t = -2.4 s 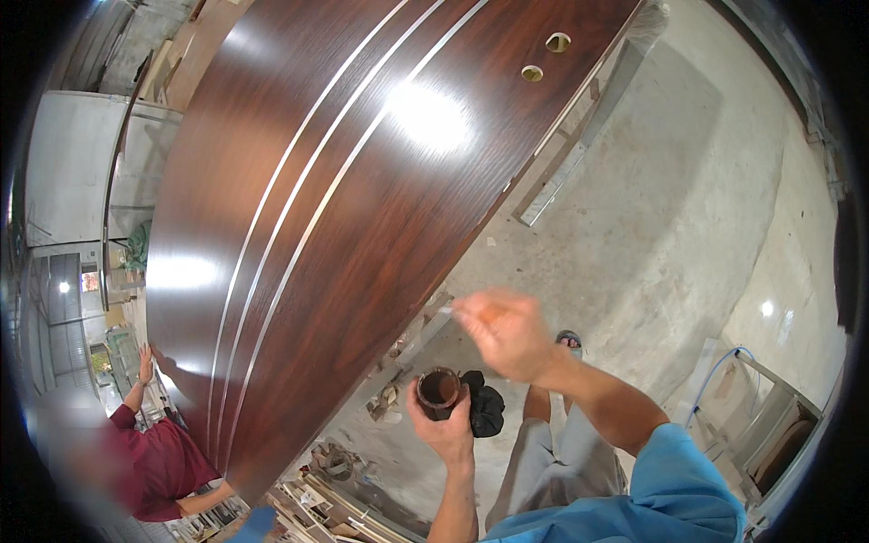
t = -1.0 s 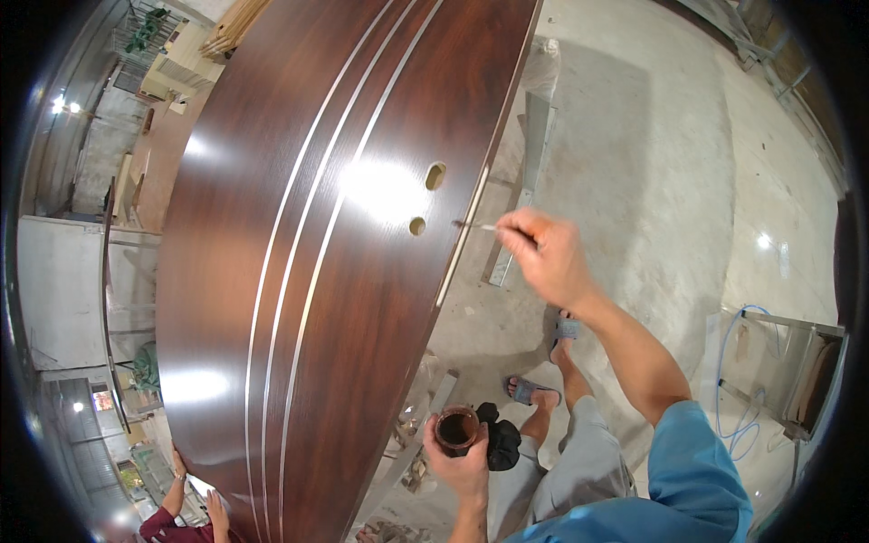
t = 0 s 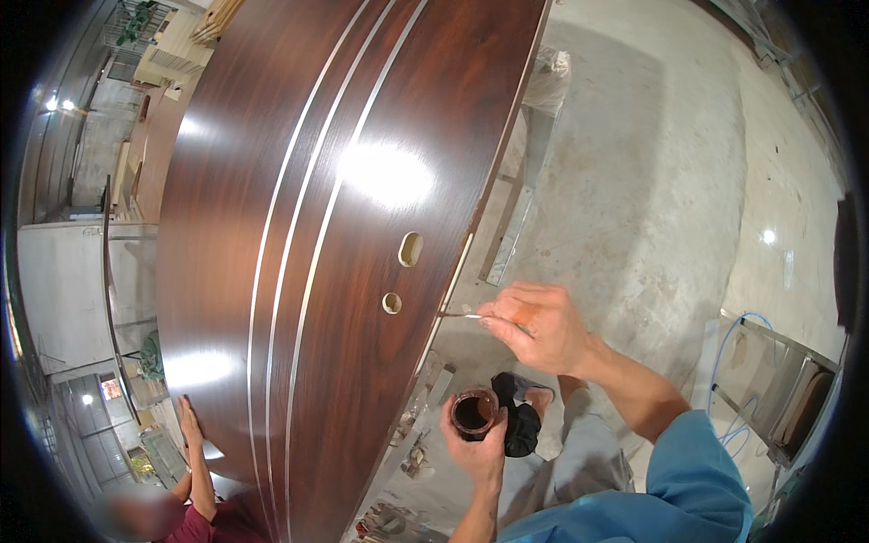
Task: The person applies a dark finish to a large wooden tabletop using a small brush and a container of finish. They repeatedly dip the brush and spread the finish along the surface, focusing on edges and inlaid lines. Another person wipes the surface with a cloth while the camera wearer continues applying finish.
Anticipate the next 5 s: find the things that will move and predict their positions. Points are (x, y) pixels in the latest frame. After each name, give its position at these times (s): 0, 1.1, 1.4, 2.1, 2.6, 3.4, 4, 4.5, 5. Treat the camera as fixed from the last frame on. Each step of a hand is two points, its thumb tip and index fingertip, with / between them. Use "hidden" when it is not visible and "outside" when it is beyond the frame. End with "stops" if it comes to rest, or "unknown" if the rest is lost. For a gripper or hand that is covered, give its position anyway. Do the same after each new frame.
glass jar of brown finish: (475, 413) (455, 428) (454, 426) (446, 429) (439, 439) (450, 425) (469, 391) (479, 370) (483, 356)
small paintbrush: (482, 316) (474, 316) (479, 307) (451, 363) (422, 421) (472, 320) (511, 227) (519, 220) (511, 222)
black cloth: (519, 419) (490, 435) (488, 433) (479, 434) (474, 452) (485, 427) (505, 393) (515, 372) (519, 358)
left hand: (504, 410)/(451, 398) (478, 424)/(436, 416) (477, 423)/(435, 416) (467, 425)/(431, 422) (460, 431)/(429, 429) (471, 419)/(438, 416) (491, 388)/(454, 384) (505, 367)/(462, 359) (509, 353)/(467, 347)
right hand: (494, 306)/(493, 300) (481, 307)/(484, 305) (474, 314)/(476, 312) (449, 377)/(452, 375) (424, 425)/(429, 422) (473, 324)/(475, 322) (509, 242)/(511, 242) (514, 223)/(516, 224) (515, 216)/(516, 214)

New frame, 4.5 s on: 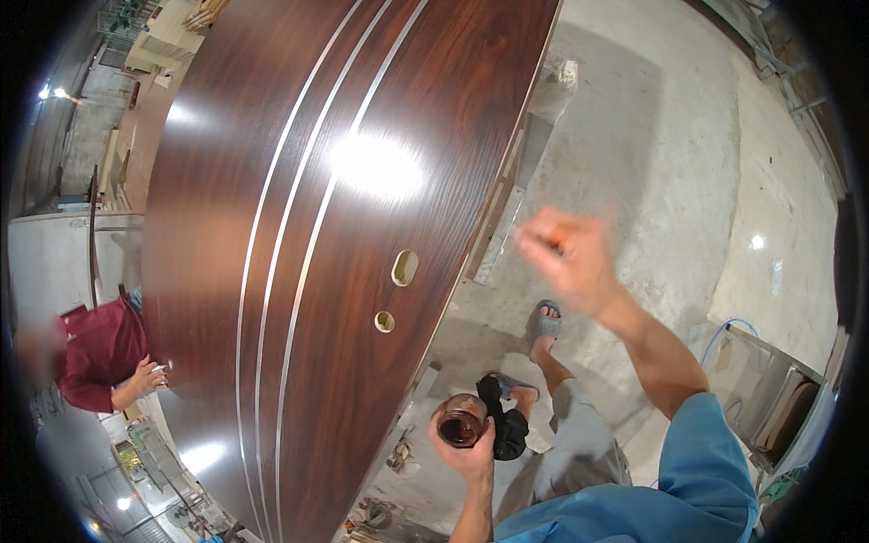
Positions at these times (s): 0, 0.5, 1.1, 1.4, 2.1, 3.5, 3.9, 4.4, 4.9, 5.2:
glass jar of brown finish: (460, 422) (466, 408) (468, 401) (479, 410) (469, 486) (457, 508) (428, 517) (437, 503) (450, 487) (454, 484)
small paintbrush: (527, 236) (513, 240) (528, 343) (493, 373) (403, 437) (435, 449) (467, 508) (474, 350) (457, 357) (452, 368)
black cloth: (506, 426) (512, 412) (518, 396) (535, 380) (393, 401) (418, 436) (450, 493) (471, 490) (489, 472) (493, 471)
left hand: (494, 418)/(439, 408) (501, 404)/(445, 395) (506, 391)/(436, 389) (523, 396)/(435, 393) (497, 482)/(444, 476) (489, 494)/(423, 506) (450, 508)/(401, 514) (458, 491)/(411, 499) (473, 476)/(427, 482) (477, 473)/(431, 480)
right hand: (519, 243)/(522, 242) (520, 231)/(522, 227) (525, 362)/(527, 372) (550, 375)/(552, 383) (414, 442)/(420, 429) (445, 454)/(453, 446) (463, 519)/(478, 517) (472, 368)/(464, 356) (458, 377)/(452, 368) (457, 375)/(453, 366)

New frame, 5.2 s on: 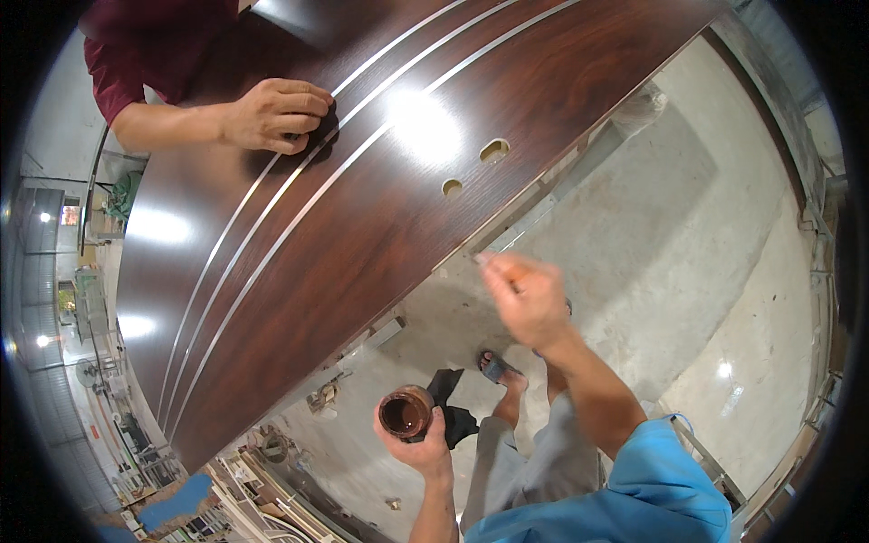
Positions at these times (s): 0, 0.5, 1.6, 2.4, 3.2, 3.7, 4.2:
glass jar of brown finish: (406, 413) (427, 401) (473, 357) (483, 347) (475, 353) (460, 366) (435, 395)
small paintbrush: (485, 262) (567, 189) (617, 147) (614, 143) (581, 167) (551, 209) (521, 224)
black cloth: (454, 414) (475, 402) (525, 356) (530, 341) (524, 349) (509, 363) (481, 389)
left hand: (437, 408)/(383, 400) (461, 397)/(402, 385) (507, 356)/(447, 340) (519, 341)/(454, 332) (511, 353)/(449, 338) (495, 364)/(435, 353) (468, 390)/(410, 383)
right hand: (488, 269)/(485, 261) (563, 205)/(560, 203) (609, 166)/(609, 162) (609, 153)/(609, 149) (573, 179)/(571, 178) (554, 201)/(553, 204) (506, 248)/(509, 248)

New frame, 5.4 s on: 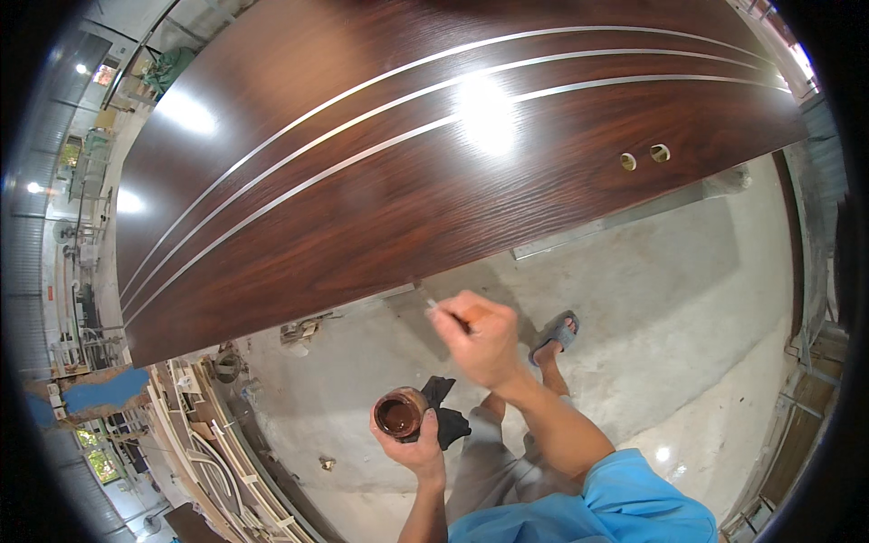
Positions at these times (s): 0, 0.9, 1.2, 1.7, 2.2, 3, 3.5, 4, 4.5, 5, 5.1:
glass jar of brown finish: (401, 414) (535, 351) (648, 291) (716, 249) (727, 231) (705, 250) (697, 251) (673, 258) (643, 271) (629, 282) (629, 281)
small paintbrush: (437, 307) (719, 202) (741, 262) (749, 250) (762, 245) (741, 194) (743, 191) (733, 198) (709, 207) (688, 216) (700, 209)
black cloth: (445, 415) (569, 367) (666, 320) (721, 280) (736, 262) (719, 280) (711, 276) (690, 278) (665, 294) (655, 318) (653, 304)
left hand: (433, 411)/(383, 399) (563, 359)/(516, 326) (660, 303)/(636, 256) (716, 266)/(709, 219) (729, 248)/(721, 204) (713, 266)/(695, 225) (705, 267)/(687, 226) (688, 271)/(661, 237) (660, 281)/(627, 254) (650, 289)/(614, 264) (648, 289)/(613, 264)
right hand: (446, 313)/(449, 313) (711, 213)/(705, 217) (740, 267)/(741, 258) (757, 269)/(760, 262) (767, 255)/(769, 254) (743, 197)/(741, 192) (743, 193)/(743, 191) (732, 206)/(734, 204) (710, 213)/(709, 210) (694, 219)/(693, 221) (704, 212)/(703, 213)

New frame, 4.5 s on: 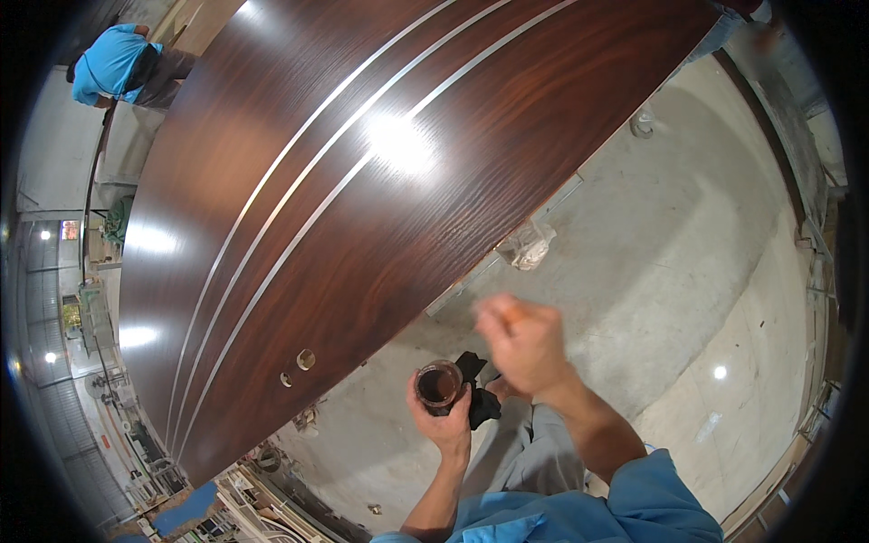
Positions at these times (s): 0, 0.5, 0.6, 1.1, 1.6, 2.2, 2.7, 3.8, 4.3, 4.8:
glass jar of brown finish: (437, 386) (424, 399) (426, 397) (435, 390) (453, 372) (489, 352) (516, 334) (596, 279) (634, 245) (644, 238)
small paintbrush: (479, 310) (412, 362) (442, 336) (523, 257) (627, 172) (604, 189) (663, 132) (687, 100) (688, 99) (694, 94)
black cloth: (479, 396) (471, 423) (468, 408) (477, 400) (495, 382) (526, 362) (550, 341) (625, 291) (658, 259) (669, 253)
left hand: (468, 386)/(414, 373) (455, 398)/(406, 385) (455, 397)/(406, 385) (465, 391)/(414, 376) (485, 375)/(432, 355) (521, 360)/(463, 333) (548, 346)/(491, 312) (620, 299)/(570, 248) (657, 267)/(608, 216) (671, 253)/(611, 211)
right hand: (479, 319)/(479, 313) (425, 361)/(431, 358) (448, 339)/(453, 336) (529, 264)/(530, 262) (614, 184)/(616, 186) (608, 186)/(612, 188) (656, 144)/(653, 149) (684, 105)/(685, 111) (689, 102)/(691, 106) (697, 91)/(697, 97)

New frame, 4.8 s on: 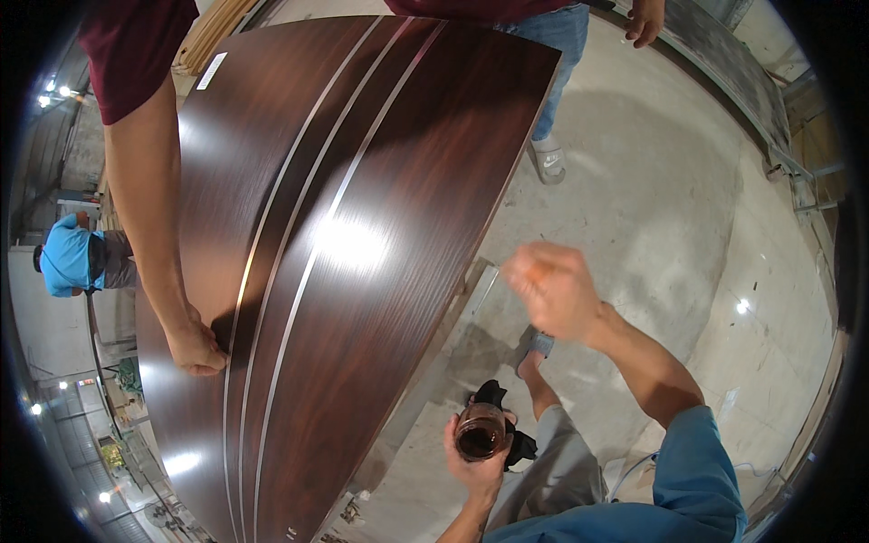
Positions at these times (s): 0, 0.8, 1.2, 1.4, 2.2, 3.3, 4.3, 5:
glass jar of brown finish: (482, 432) (509, 367) (524, 347) (533, 339) (527, 344) (527, 345) (461, 441) (420, 502)
small paintbrush: (509, 271) (554, 130) (577, 77) (579, 91) (579, 78) (557, 145) (480, 393) (430, 518)
black cloth: (515, 434) (546, 367) (563, 350) (571, 342) (565, 345) (564, 347) (502, 439) (442, 521)
left hand: (514, 437)/(447, 413) (547, 370)/(475, 349) (561, 350)/(489, 331) (571, 343)/(499, 322) (562, 350)/(492, 327) (564, 351)/(492, 330) (495, 436)/(429, 425) (441, 499)/(386, 498)
right hand: (512, 266)/(517, 268) (560, 134)/(561, 136) (583, 90)/(582, 98) (579, 92)/(579, 102) (581, 90)/(579, 95) (559, 143)/(564, 150) (483, 406)/(486, 396) (447, 524)/(451, 527)

